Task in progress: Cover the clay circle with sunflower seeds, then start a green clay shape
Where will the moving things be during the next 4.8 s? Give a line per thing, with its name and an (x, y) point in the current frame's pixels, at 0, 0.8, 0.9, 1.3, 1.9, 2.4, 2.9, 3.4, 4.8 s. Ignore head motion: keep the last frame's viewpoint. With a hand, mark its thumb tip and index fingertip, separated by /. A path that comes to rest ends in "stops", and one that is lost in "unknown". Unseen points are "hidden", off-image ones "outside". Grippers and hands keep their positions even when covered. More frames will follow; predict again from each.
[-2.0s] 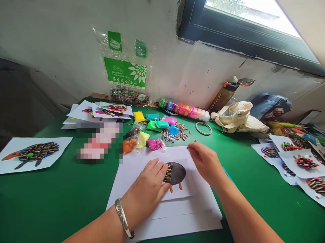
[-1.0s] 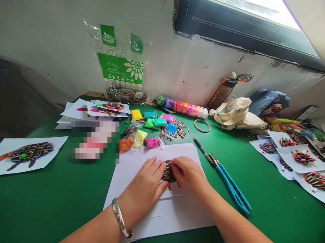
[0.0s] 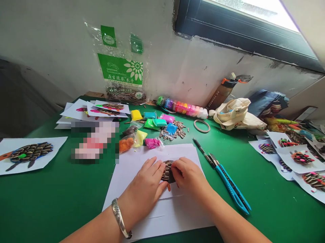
striped sunflower seed: hidden (181, 136) (181, 135) (185, 143) (173, 170) (173, 169) (171, 170) (172, 170) hidden
right hand: (176, 168)/(175, 174) (184, 138)/(181, 140) (182, 135)/(180, 139) (188, 143)/(185, 146) (177, 172)/(174, 174) (176, 170)/(174, 173) (174, 172)/(173, 177) (176, 171)/(178, 179) (171, 134)/(166, 137)

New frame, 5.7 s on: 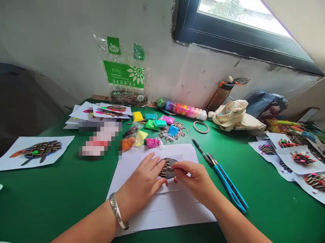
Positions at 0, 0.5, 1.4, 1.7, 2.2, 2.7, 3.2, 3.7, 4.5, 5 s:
striped sunflower seed: hidden hidden hidden hidden hidden hidden hidden hidden (165, 138) (173, 153)
left hand: (164, 179)/(168, 164) (155, 168)/(159, 160) (159, 175)/(164, 166) (159, 177)/(165, 167) (158, 179)/(166, 167) stops
right hand: (177, 171)/(171, 172) (177, 170)/(171, 172) (174, 172)/(167, 175) (174, 172)/(167, 176) (173, 171)/(167, 177) (170, 170)/(165, 177) (174, 168)/(172, 174) (172, 169)/(171, 175) (169, 140)/(167, 144) (177, 153)/(175, 156)

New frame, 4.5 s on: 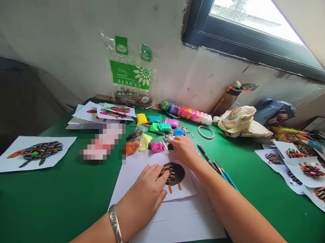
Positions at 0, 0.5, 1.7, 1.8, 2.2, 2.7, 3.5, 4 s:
striped sunflower seed: (170, 142) (180, 160) (172, 180) (172, 180) (174, 181) (174, 180) hidden hidden
right hand: (174, 145)/(172, 148) (184, 160)/(181, 163) (175, 180)/(174, 187) (174, 180)/(173, 186) (179, 182)/(179, 189) (178, 180)/(177, 186) (177, 140)/(177, 140) (184, 124)/(180, 127)

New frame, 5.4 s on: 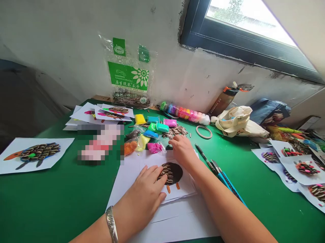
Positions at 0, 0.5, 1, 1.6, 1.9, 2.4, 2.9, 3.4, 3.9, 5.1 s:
striped sunflower seed: (170, 143) (179, 163) (173, 162) (173, 164) (173, 162) (175, 163) (172, 163) (171, 163) (173, 163) hidden
left hand: (161, 192)/(169, 179) (161, 190)/(171, 179) (162, 179)/(167, 171) (159, 172)/(164, 163) (161, 176)/(162, 159) (162, 181)/(162, 161) (166, 185)/(166, 165) stops
right hand: (174, 144)/(169, 147) (183, 166)/(178, 163) (180, 164)/(172, 163) (180, 166)/(171, 169) (179, 167)/(171, 167) (179, 164)/(174, 164) (176, 164)/(172, 166) (173, 166)/(170, 166) (177, 163)/(175, 168) (180, 143)/(178, 147)

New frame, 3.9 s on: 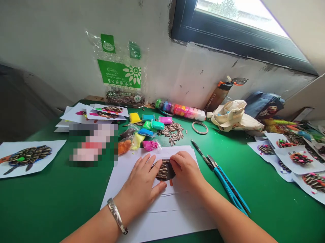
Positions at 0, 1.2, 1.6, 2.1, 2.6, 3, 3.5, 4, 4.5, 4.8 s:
striped sunflower seed: hidden (174, 139) (172, 160) (169, 163) (168, 163) (169, 162) (169, 164) (170, 163) hidden hidden
striped sunflower seed: hidden hidden hidden hidden hidden hidden hidden hidden (172, 139) (171, 163)
right hand: (173, 160)/(170, 165) (176, 140)/(173, 144) (175, 159)/(174, 162) (172, 164)/(170, 167) (171, 162)/(170, 167) (172, 163)/(170, 162) (173, 164)/(172, 171) (174, 161)/(173, 166) (174, 142)/(172, 145) (176, 163)/(172, 167)

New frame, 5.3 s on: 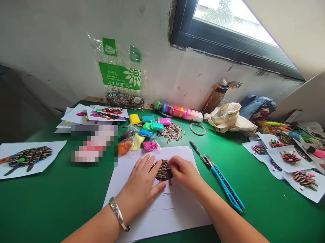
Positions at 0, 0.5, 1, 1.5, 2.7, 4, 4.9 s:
striped sunflower seed: hidden hidden hidden hidden (176, 158) (172, 164) (173, 164)
left hand: (162, 182)/(162, 163) (162, 182)/(162, 162) (162, 183)/(162, 163) (162, 182)/(161, 162) (152, 168)/(156, 161) (149, 164)/(153, 159) (134, 181)/(151, 169)
right hand: (173, 166)/(170, 169) (171, 166)/(167, 167) (172, 167)/(172, 173) (177, 147)/(172, 147) (179, 158)/(177, 160) (175, 167)/(173, 172) (176, 166)/(174, 169)

